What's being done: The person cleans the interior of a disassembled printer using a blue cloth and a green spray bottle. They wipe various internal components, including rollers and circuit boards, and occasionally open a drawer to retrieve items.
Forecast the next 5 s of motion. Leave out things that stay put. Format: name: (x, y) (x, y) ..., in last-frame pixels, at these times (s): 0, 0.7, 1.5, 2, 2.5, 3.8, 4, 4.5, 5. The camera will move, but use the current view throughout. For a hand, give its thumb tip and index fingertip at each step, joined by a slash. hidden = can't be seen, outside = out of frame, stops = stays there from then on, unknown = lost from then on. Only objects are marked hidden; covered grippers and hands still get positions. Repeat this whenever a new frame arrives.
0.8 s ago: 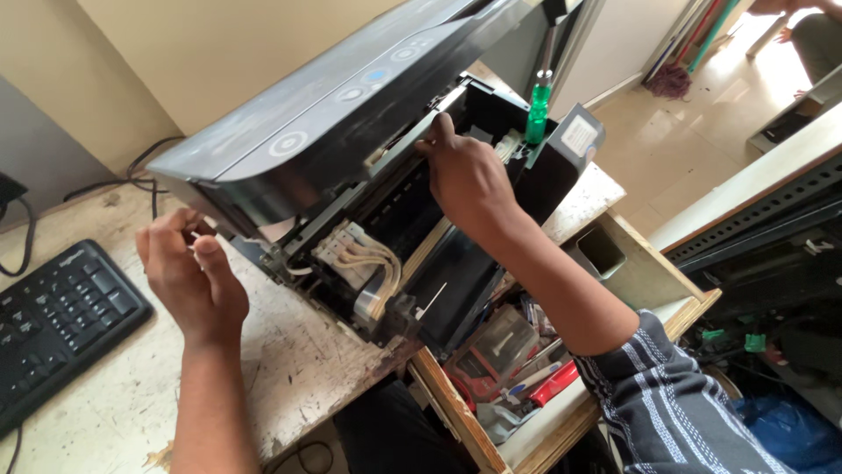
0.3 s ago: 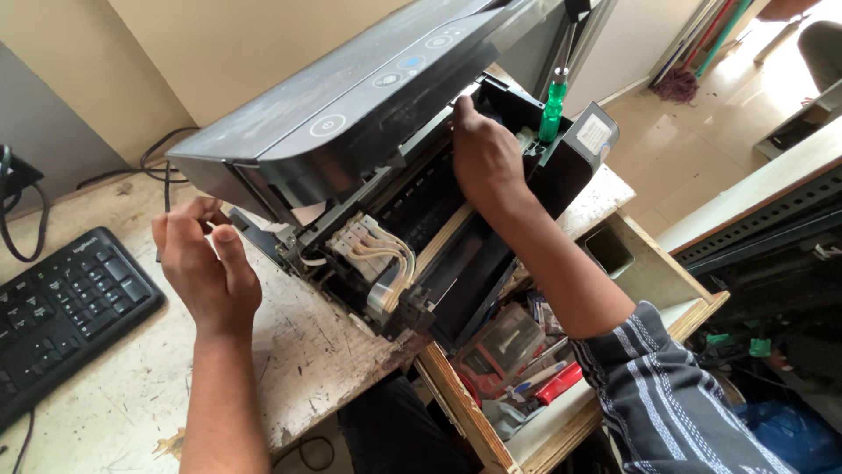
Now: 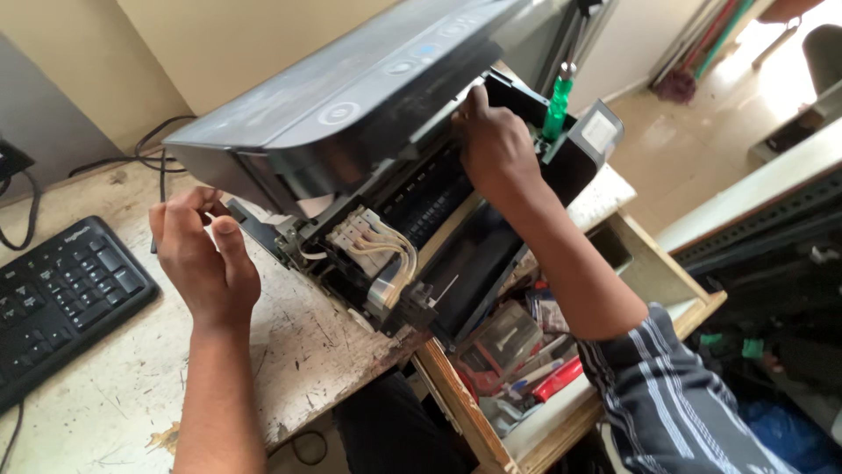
blue cloth: hidden (439, 161) (469, 141) (487, 130) hidden (422, 215) (502, 218) (542, 293) (557, 317)
thin metal tool: hidden hidden hidden hidden hidden (490, 169) (561, 184) (551, 260) (542, 257)
left hand: (227, 216)/(219, 201) (238, 215)/(224, 202) (241, 216)/(226, 203) (233, 212)/(222, 202) (229, 216)/(220, 206) (228, 224)/(218, 205) (221, 224)/(211, 204) (397, 311)/(370, 304) (518, 344)/(509, 340)
right hand: (462, 131)/(470, 100) (454, 137)/(454, 129) (452, 153)/(450, 137) (453, 156)/(449, 137) (474, 129)/(470, 108) (485, 169)/(486, 177) (560, 179)/(554, 180) (552, 254)/(542, 258) (542, 252)/(529, 260)

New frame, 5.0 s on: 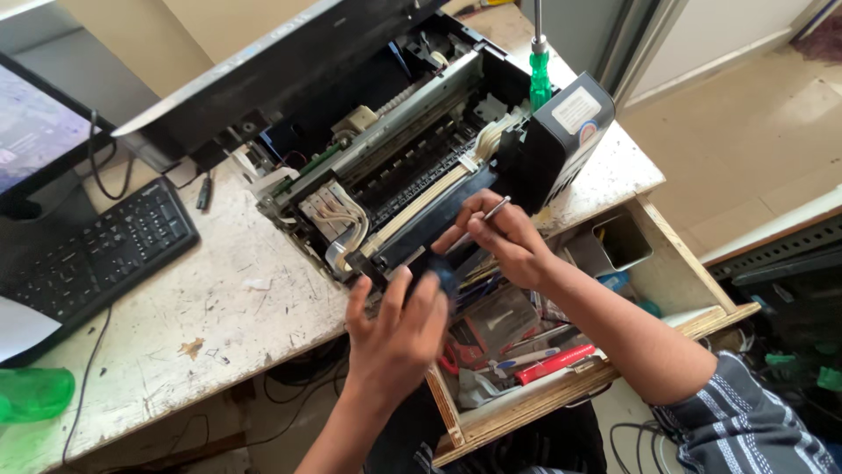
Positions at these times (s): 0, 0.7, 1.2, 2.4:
blue cloth: (438, 274) (153, 297) (140, 294) (134, 287)
thin metal tool: (478, 222) (500, 218) (489, 142) hidden
left hand: (436, 301)/(428, 297) (168, 319)/(151, 311) (194, 306)/(167, 309) (288, 255)/(275, 217)
right hand: (474, 217)/(467, 225) (486, 211)/(483, 213) (470, 138)/(463, 130) (465, 106)/(461, 93)

